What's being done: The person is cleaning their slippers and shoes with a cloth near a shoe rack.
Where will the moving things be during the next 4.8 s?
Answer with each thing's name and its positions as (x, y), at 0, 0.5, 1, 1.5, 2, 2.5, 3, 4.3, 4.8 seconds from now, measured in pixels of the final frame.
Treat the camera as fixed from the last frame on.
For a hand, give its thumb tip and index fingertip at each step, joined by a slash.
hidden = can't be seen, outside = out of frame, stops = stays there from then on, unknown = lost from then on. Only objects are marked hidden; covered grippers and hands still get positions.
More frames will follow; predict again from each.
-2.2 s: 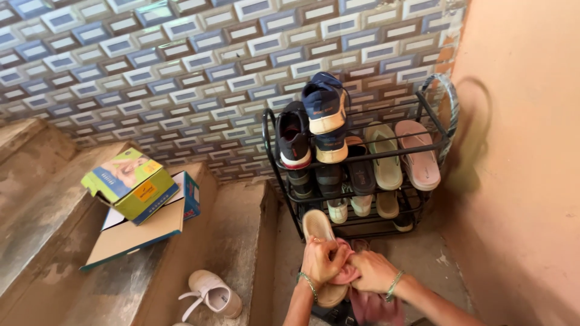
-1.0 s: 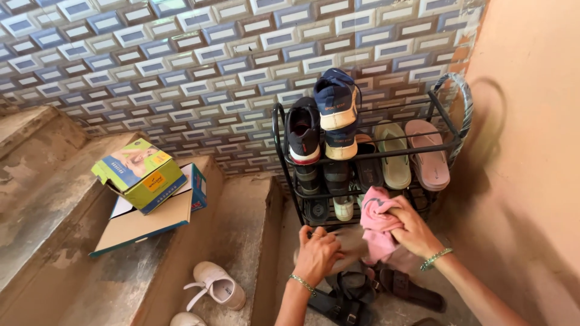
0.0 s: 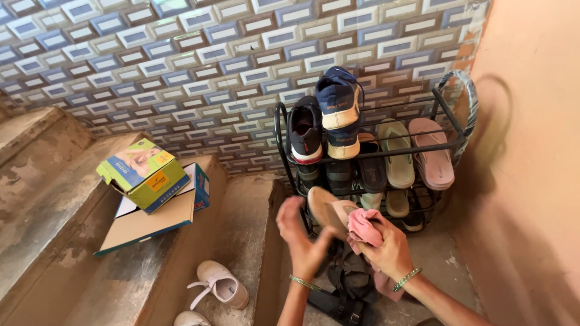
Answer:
pink cloth: (366, 231) (340, 264) (346, 258) (349, 254) (357, 264) (379, 238) (341, 225) (355, 251) (372, 228)
beige flip-flop: (333, 214) (324, 245) (329, 250) (324, 248) (298, 235) (305, 232) (335, 251) (325, 243) (303, 235)
left hand: (336, 226)/(301, 200) (301, 218)/(317, 209) (309, 221)/(321, 214) (299, 217)/(310, 208) (258, 218)/(268, 201) (281, 211)/(279, 198) (321, 217)/(322, 204) (301, 222)/(306, 205) (258, 222)/(263, 212)
right hand: (356, 243)/(360, 223) (347, 277)/(334, 256) (342, 271)/(333, 245) (346, 274)/(343, 250) (372, 260)/(364, 252) (398, 224)/(388, 221) (335, 241)/(336, 208) (346, 251)/(342, 225) (377, 231)/(367, 214)

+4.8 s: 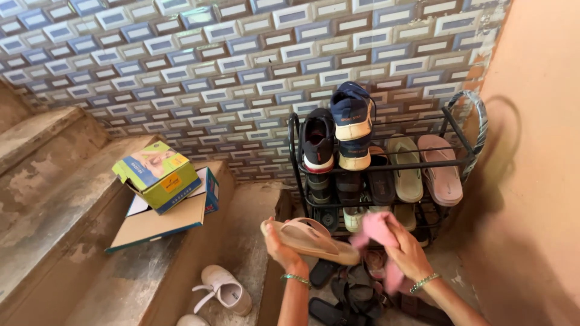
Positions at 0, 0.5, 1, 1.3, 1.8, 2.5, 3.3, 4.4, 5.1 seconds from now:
pink cloth: (379, 237) (377, 279) (378, 281) (378, 239) (383, 262) (363, 267) (362, 254) (303, 229) (298, 230)
beige flip-flop: (311, 241) (339, 230) (333, 243) (335, 248) (315, 239) (333, 230) (403, 257) (406, 222) (401, 218)
grey two-strap buckle sandal: hidden hidden hidden hidden hidden hidden hidden (401, 297) (389, 323)
left hand: (267, 227)/(272, 217) (293, 224)/(310, 217) (317, 232)/(325, 225) (318, 234)/(326, 228) (294, 233)/(289, 226) (344, 237)/(343, 232) (342, 219)/(343, 216) (276, 212)/(275, 210) (275, 213)/(276, 211)
right hand: (384, 240)/(374, 223) (363, 253)/(361, 244) (365, 243)/(354, 248) (382, 229)/(377, 234) (373, 263)/(382, 236) (373, 258)/(361, 255) (405, 286)/(412, 277) (411, 217)/(414, 214) outside

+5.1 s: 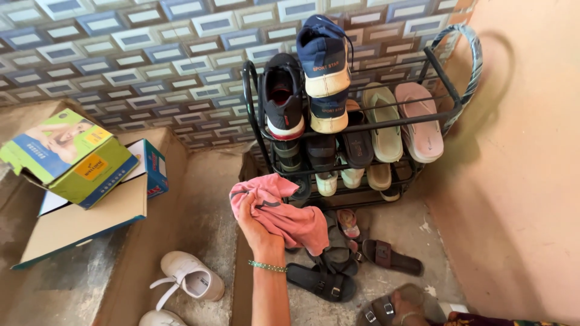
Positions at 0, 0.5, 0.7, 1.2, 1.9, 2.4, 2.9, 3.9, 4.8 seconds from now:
pink cloth: (279, 213) (305, 229) (319, 235) (354, 260) (323, 225) (408, 227) (348, 274) (362, 265) (357, 290)
grey two-strap buckle sandal: (391, 309) (380, 275) (384, 255) (369, 255) (326, 244) (317, 271) (321, 267) (323, 258) (313, 245)
left hand: (249, 195)/(250, 193) (267, 194)/(270, 193) (279, 196)/(287, 196) (328, 210)/(343, 210) (270, 202)/(291, 197) (300, 213)/(294, 200) (315, 219)/(304, 200) (321, 222)/(307, 190) (288, 212)/(268, 183)
right hand: (388, 317)/(394, 299) (389, 247)/(378, 235) (387, 226)/(377, 216) (359, 215)/(357, 209) (358, 241)/(357, 233) (415, 184)/(411, 174) (342, 269)/(325, 246) (328, 263)/(318, 244) (358, 255)/(343, 258)

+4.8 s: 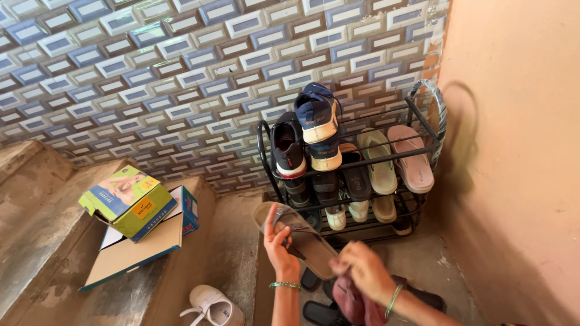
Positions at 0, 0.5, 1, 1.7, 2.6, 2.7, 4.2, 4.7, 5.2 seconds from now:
pink cloth: (355, 299) (360, 248) (364, 296) (360, 251) (352, 267) (354, 281) (351, 281) (336, 247) (355, 246)
grey two-strap buckle sandal: (297, 239) (332, 249) (342, 251) (311, 238) (312, 236) stops
left hand: (290, 228)/(273, 206) (311, 227)/(322, 212) (322, 233)/(331, 237) (268, 235)/(289, 217) (271, 233)/(293, 215) (283, 230)/(298, 214) (336, 258)/(342, 249) (328, 255)/(334, 245) (337, 248)/(346, 248)
right hand: (354, 267)/(342, 271) (330, 249)/(327, 224) (346, 219)/(347, 219) (335, 263)/(320, 250) (341, 271)/(328, 266) (340, 253)/(335, 248) (335, 236)/(327, 239) (332, 240)/(322, 242) (350, 213)/(337, 208)

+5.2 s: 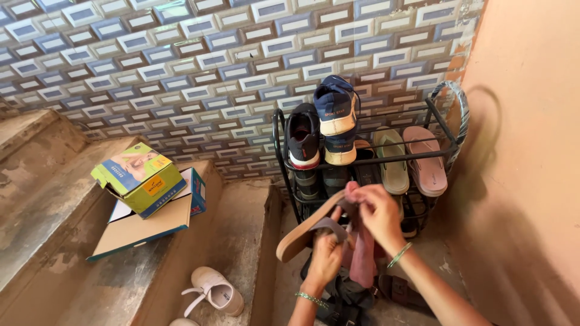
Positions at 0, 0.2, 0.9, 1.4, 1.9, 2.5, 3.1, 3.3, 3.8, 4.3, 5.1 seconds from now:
pink cloth: (361, 243) (356, 239) (355, 237) (364, 236) (394, 260) (376, 275) (345, 283) (350, 265) (348, 277) (357, 256) (358, 264)
grey two-strap buckle sandal: (317, 226) (314, 235) (314, 233) (324, 224) (322, 226) (323, 229) (316, 230) (313, 234) (316, 234) (311, 238) (312, 251)
left hand: (342, 244)/(351, 244) (344, 242)/(349, 229) (330, 237)/(333, 236) (320, 229)/(319, 227) (317, 227)/(315, 223) (326, 220)/(320, 217) (321, 224)/(306, 224) (316, 225)/(301, 226) (314, 222)/(306, 223) (331, 230)/(321, 223) (342, 247)/(333, 233)
right hand: (359, 210)/(347, 204) (355, 209)/(343, 201) (351, 214)/(331, 205) (382, 201)/(371, 197) (351, 217)/(339, 207) (343, 225)/(340, 213) (344, 240)/(339, 239) (347, 233)/(345, 230) (343, 226)/(337, 215) (350, 212)/(346, 200) (355, 229)/(343, 220)

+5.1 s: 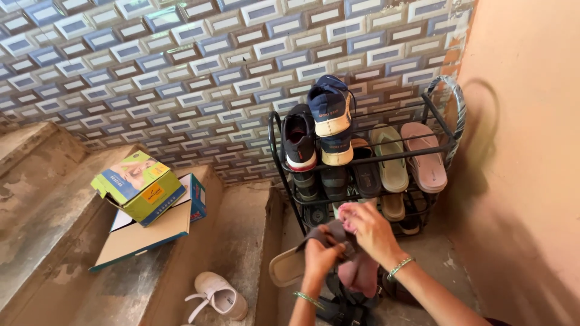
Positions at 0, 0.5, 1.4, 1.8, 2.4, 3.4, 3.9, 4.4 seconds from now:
pink cloth: (359, 263) (355, 243) (385, 266) (364, 238) (367, 258) (327, 261) (343, 294) (354, 288)
grey two-strap buckle sandal: (313, 251) (310, 232) (319, 235) (305, 229) (305, 229) (303, 218) (290, 219) (302, 217)
left hand: (343, 245)/(333, 232) (328, 228)/(318, 221) (353, 276)/(355, 263) (327, 237)/(331, 231) (324, 237)/(333, 226) (299, 216)/(292, 209) (274, 215)/(271, 210) (291, 210)/(293, 206)
right hand: (355, 227)/(342, 219) (353, 215)/(356, 212) (328, 234)/(315, 230) (365, 220)/(364, 220) (365, 220)/(354, 215) (333, 251)/(327, 227) (341, 281)/(336, 279) (329, 250)/(334, 241)

